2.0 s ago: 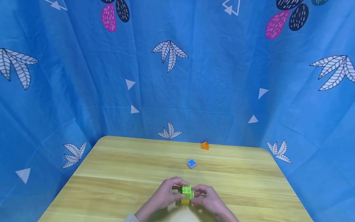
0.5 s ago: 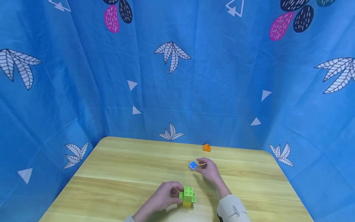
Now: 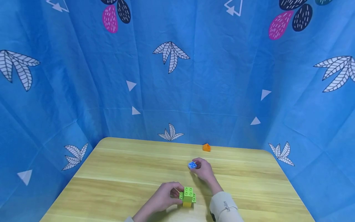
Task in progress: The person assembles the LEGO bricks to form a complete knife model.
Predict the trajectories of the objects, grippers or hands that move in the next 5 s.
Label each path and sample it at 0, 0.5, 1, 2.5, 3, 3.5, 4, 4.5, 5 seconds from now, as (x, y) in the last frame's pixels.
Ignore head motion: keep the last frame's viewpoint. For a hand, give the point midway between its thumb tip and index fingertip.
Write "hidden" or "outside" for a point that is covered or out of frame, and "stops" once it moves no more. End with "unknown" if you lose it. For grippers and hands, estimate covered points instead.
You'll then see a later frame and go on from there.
light blue LEGO brick: (192, 165) (192, 165) (192, 165) (196, 170) (196, 173) (196, 176) (194, 180) (192, 185) (190, 188)
right hand: (193, 164) (192, 164) (193, 164) (196, 167) (196, 170) (197, 173) (196, 178) (192, 183) (189, 187)

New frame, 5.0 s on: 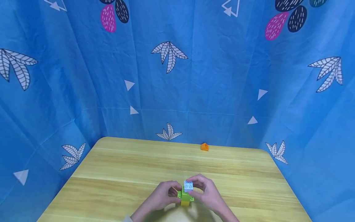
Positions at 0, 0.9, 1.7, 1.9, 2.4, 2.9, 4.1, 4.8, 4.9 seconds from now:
right hand: (188, 185) (187, 187) (187, 188) (187, 188) (187, 188) (187, 188) (197, 173) (206, 146) (204, 146)

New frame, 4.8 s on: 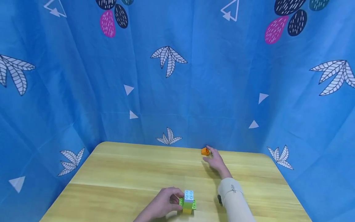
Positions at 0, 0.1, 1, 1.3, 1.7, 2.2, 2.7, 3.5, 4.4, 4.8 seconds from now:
orange curved LEGO brick: (205, 152) (205, 151) (202, 158) (203, 159) (204, 161) (203, 164) (204, 169) (199, 180) (194, 190) (192, 193)
right hand: (206, 150) (205, 151) (203, 156) (203, 158) (204, 159) (203, 159) (202, 164) (199, 177) (191, 188) (189, 190)

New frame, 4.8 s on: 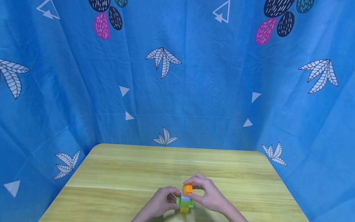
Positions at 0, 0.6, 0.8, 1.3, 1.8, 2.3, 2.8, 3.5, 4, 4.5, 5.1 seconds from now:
right hand: (185, 188) (185, 190) (185, 190) (185, 190) (184, 191) (185, 192) (184, 191) (188, 193) (188, 199) (187, 198) (189, 195)

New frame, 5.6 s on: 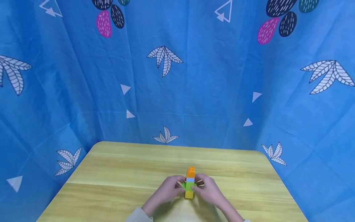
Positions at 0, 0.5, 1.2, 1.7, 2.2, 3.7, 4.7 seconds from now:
green and yellow LEGO assembly: (190, 189) (192, 181) (192, 174) stops
light blue LEGO brick: (190, 180) (192, 170) (192, 162) stops
orange curved LEGO brick: (191, 173) (193, 163) (192, 156) stops
left hand: (188, 185) (191, 176) (192, 171) (192, 168) stops
right hand: (191, 183) (194, 175) (194, 170) stops

